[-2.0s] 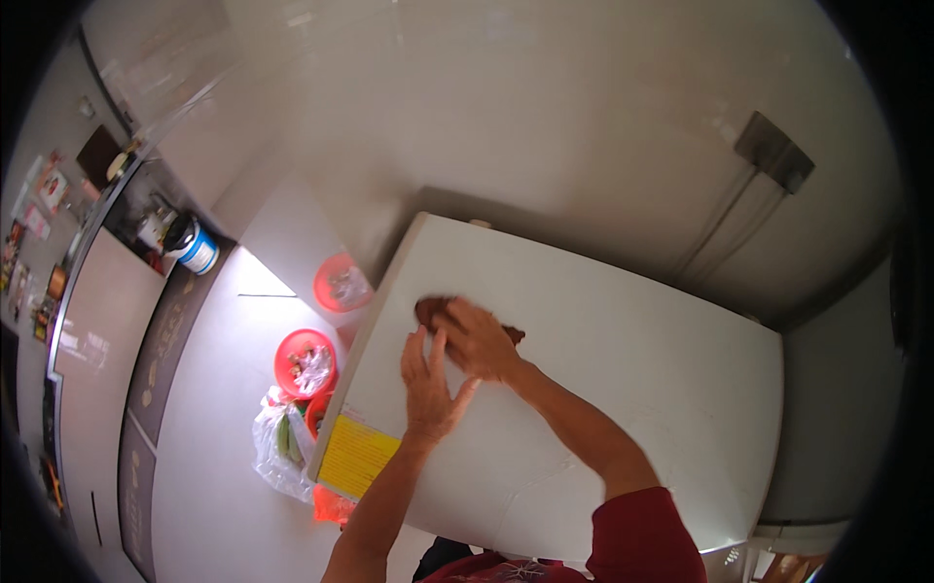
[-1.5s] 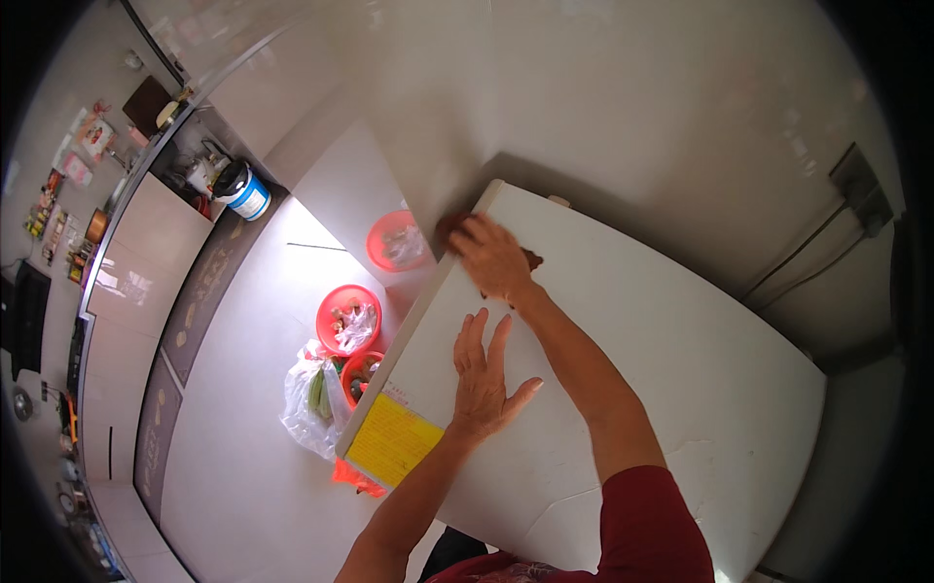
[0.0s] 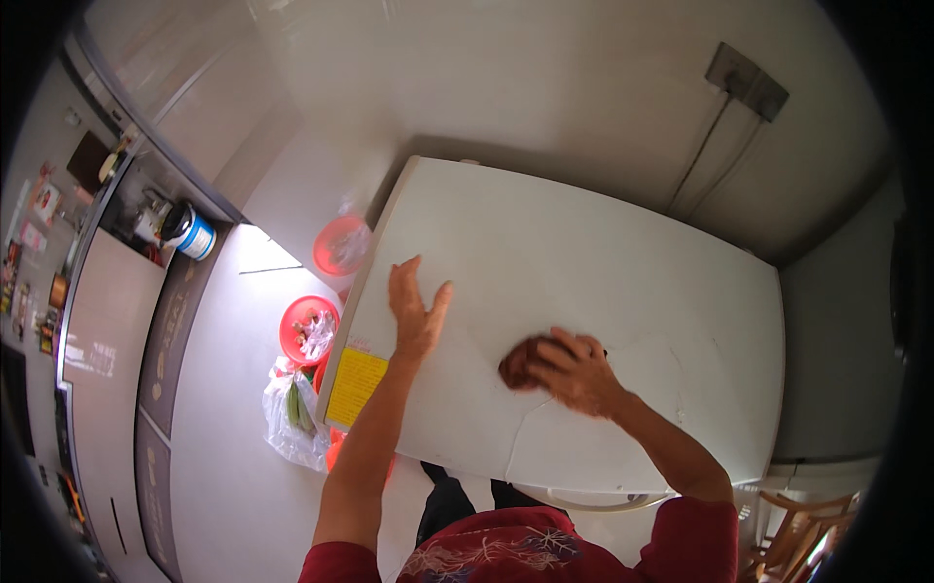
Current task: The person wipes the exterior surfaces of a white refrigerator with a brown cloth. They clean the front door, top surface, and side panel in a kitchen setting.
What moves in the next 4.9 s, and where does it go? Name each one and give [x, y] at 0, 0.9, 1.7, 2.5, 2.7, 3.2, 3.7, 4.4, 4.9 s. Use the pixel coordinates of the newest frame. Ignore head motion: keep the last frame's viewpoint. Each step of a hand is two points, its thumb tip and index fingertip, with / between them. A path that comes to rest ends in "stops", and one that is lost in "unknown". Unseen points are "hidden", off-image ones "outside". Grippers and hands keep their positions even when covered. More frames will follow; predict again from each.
brown cloth: [531, 363] [420, 310] [387, 285] [466, 407] [552, 420] [429, 398] [641, 483] [602, 434] [533, 472]
left hand: [444, 288]/[414, 260] [356, 370]/[342, 349] [341, 354]/[345, 342] [352, 352]/[352, 340] [355, 352]/[349, 340] [356, 356]/[336, 338] [349, 355]/[335, 340] [341, 356]/[330, 342] [339, 357]/[330, 348]
right hand: [549, 379]/[538, 364] [426, 329]/[416, 307] [379, 299]/[378, 275] [461, 430]/[473, 406] [532, 428]/[555, 412] [427, 420]/[433, 396] [629, 499]/[647, 484] [603, 439]/[599, 419] [552, 487]/[538, 481]

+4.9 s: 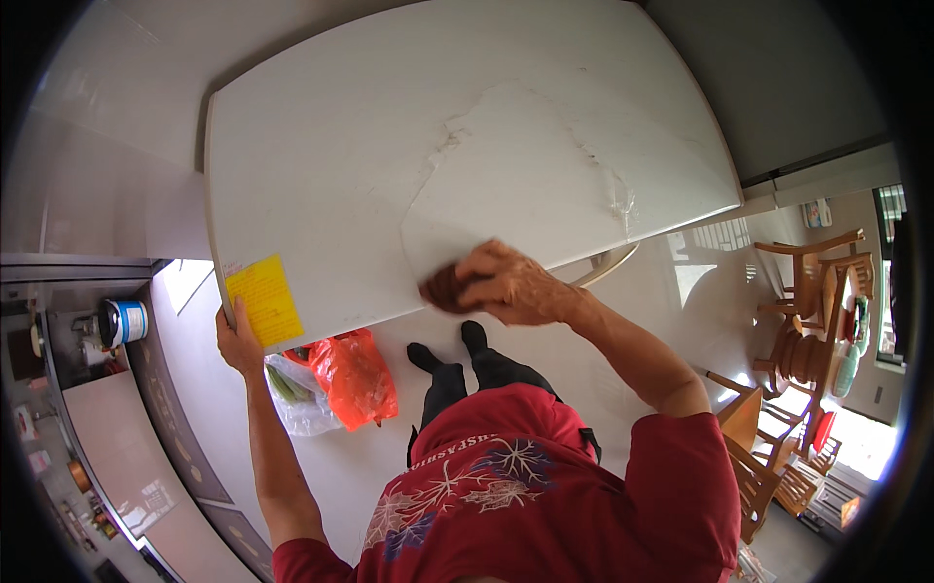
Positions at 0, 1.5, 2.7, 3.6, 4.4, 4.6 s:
brown cloth: [452, 289] [395, 307] [276, 350] [227, 219] [290, 239] [314, 247]
left hand: [235, 302]/[231, 302] [263, 288]/[257, 280] [242, 327]/[254, 316] [209, 200]/[201, 185] [288, 219]/[275, 199] [314, 234]/[305, 220]
right hand: [486, 294]/[464, 295] [410, 319]/[399, 318] [270, 396]/[232, 381] [327, 306]/[322, 259] stops

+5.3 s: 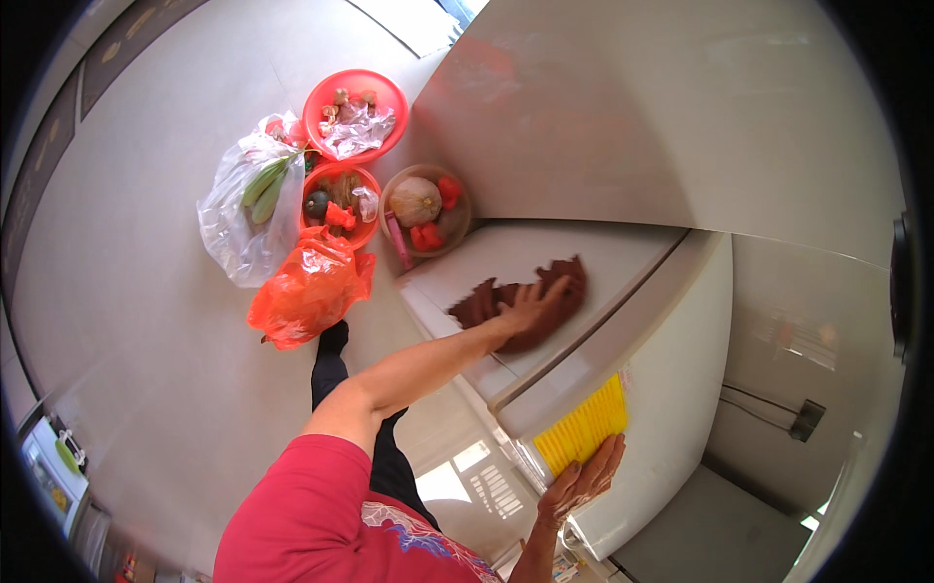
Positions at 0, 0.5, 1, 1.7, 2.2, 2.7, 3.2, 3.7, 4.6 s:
brown cloth: [525, 308] [505, 305] [436, 318] [575, 306] [880, 192] [777, 159] hidden [790, 5] hidden
left hand: [548, 317]/[557, 285] [531, 316]/[551, 287] [444, 323]/[445, 300] [602, 312]/[610, 299] unknown
right hand: [580, 463]/[614, 437] [583, 470]/[619, 444] [581, 470]/[617, 443] [559, 453]/[598, 434] [549, 445]/[591, 429] [570, 435]/[611, 417] [587, 436]/[625, 426] [589, 433]/[626, 424] [595, 433]/[626, 426]

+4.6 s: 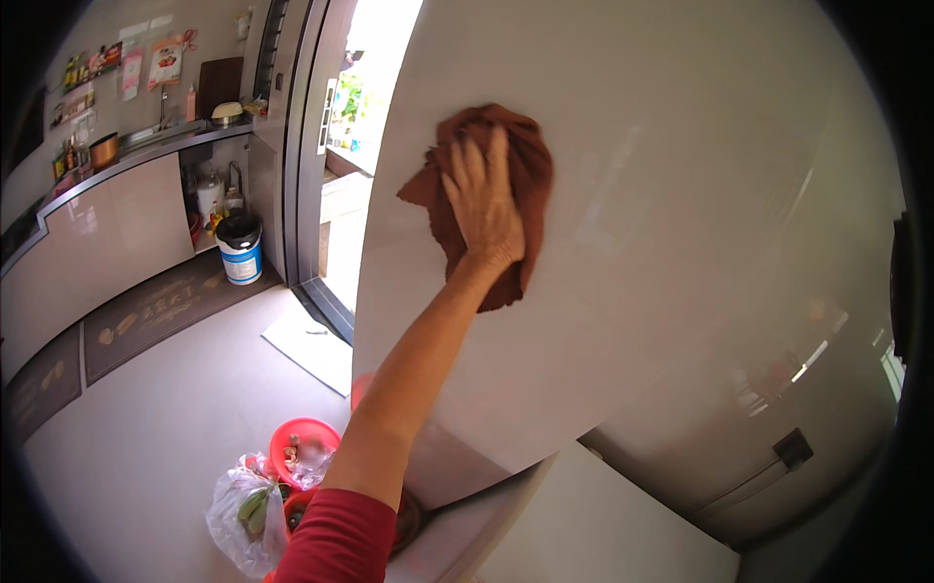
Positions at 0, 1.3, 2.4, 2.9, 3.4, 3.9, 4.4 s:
brown cloth: [486, 197] [482, 259] [657, 467] [709, 261] [564, 401] [642, 322] [553, 421]
left hand: [510, 192]/[493, 130] [499, 248]/[471, 205] [691, 421]/[724, 368] [659, 338]/[671, 282] [659, 341]/[669, 282] [662, 346]/[667, 285] unknown
right hand: outside outside [692, 454]/[680, 436] [705, 265]/[684, 239] [571, 391]/[561, 386] [634, 333]/[610, 314] [563, 410]/[557, 405]

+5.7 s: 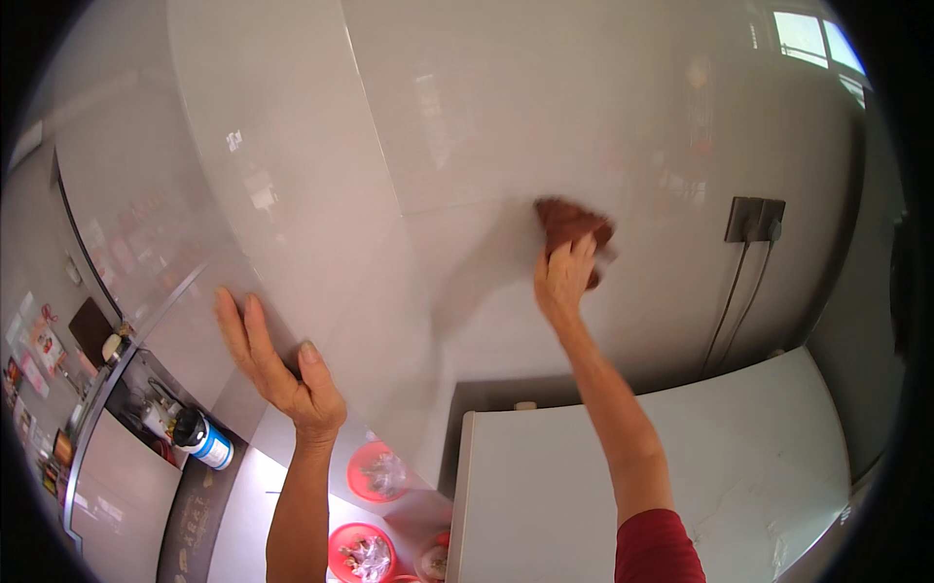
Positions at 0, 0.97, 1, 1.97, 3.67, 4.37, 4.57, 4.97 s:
brown cloth: [574, 236] [538, 279] [553, 269] [644, 230] [484, 307] [676, 320] [663, 349] [551, 358]
right hand: [537, 254]/[553, 239] [535, 290]/[527, 268] [550, 283]/[544, 257] [623, 242]/[633, 223] [471, 317]/[458, 290] [662, 320]/[691, 299] [660, 332]/[671, 340] [555, 344]/[561, 359]

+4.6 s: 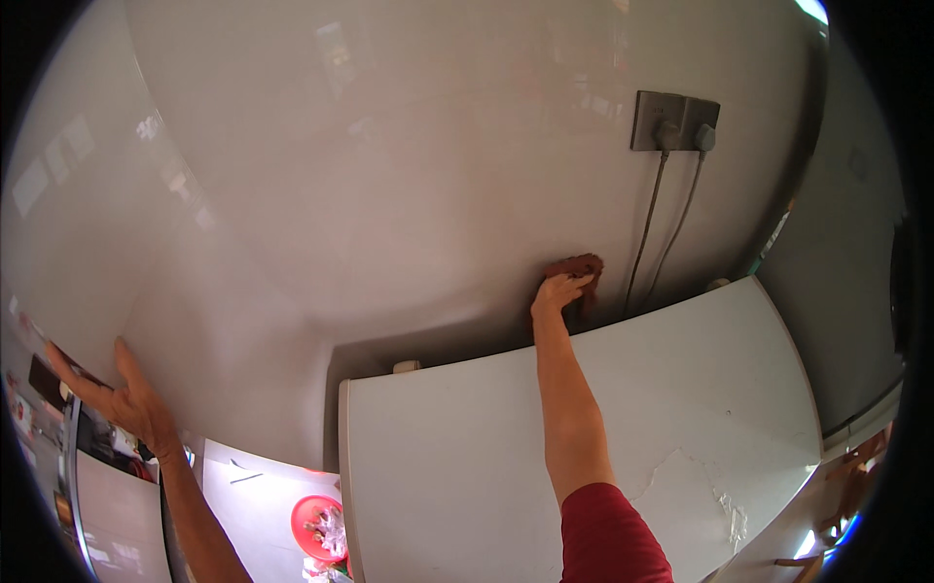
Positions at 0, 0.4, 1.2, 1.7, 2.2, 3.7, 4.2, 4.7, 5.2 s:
brown cloth: [572, 280] [441, 302] [486, 209] [279, 272] [321, 397] [461, 191] [599, 208] [610, 86] [712, 96]
left hand: [110, 344]/[54, 342] [111, 335]/[53, 333] [124, 345]/[57, 340] [117, 343]/[53, 338] [119, 344]/[54, 340] [116, 340]/[58, 339] [135, 341]/[72, 334] [586, 439]/[550, 412] [585, 441]/[557, 416]
right hand: [564, 261]/[582, 269] [442, 286]/[454, 301] [447, 204]/[475, 188] [259, 293]/[258, 271] [305, 378]/[308, 365] [466, 197]/[481, 152] [600, 212]/[631, 182] [614, 90]/[601, 55] [713, 96]/[726, 71]

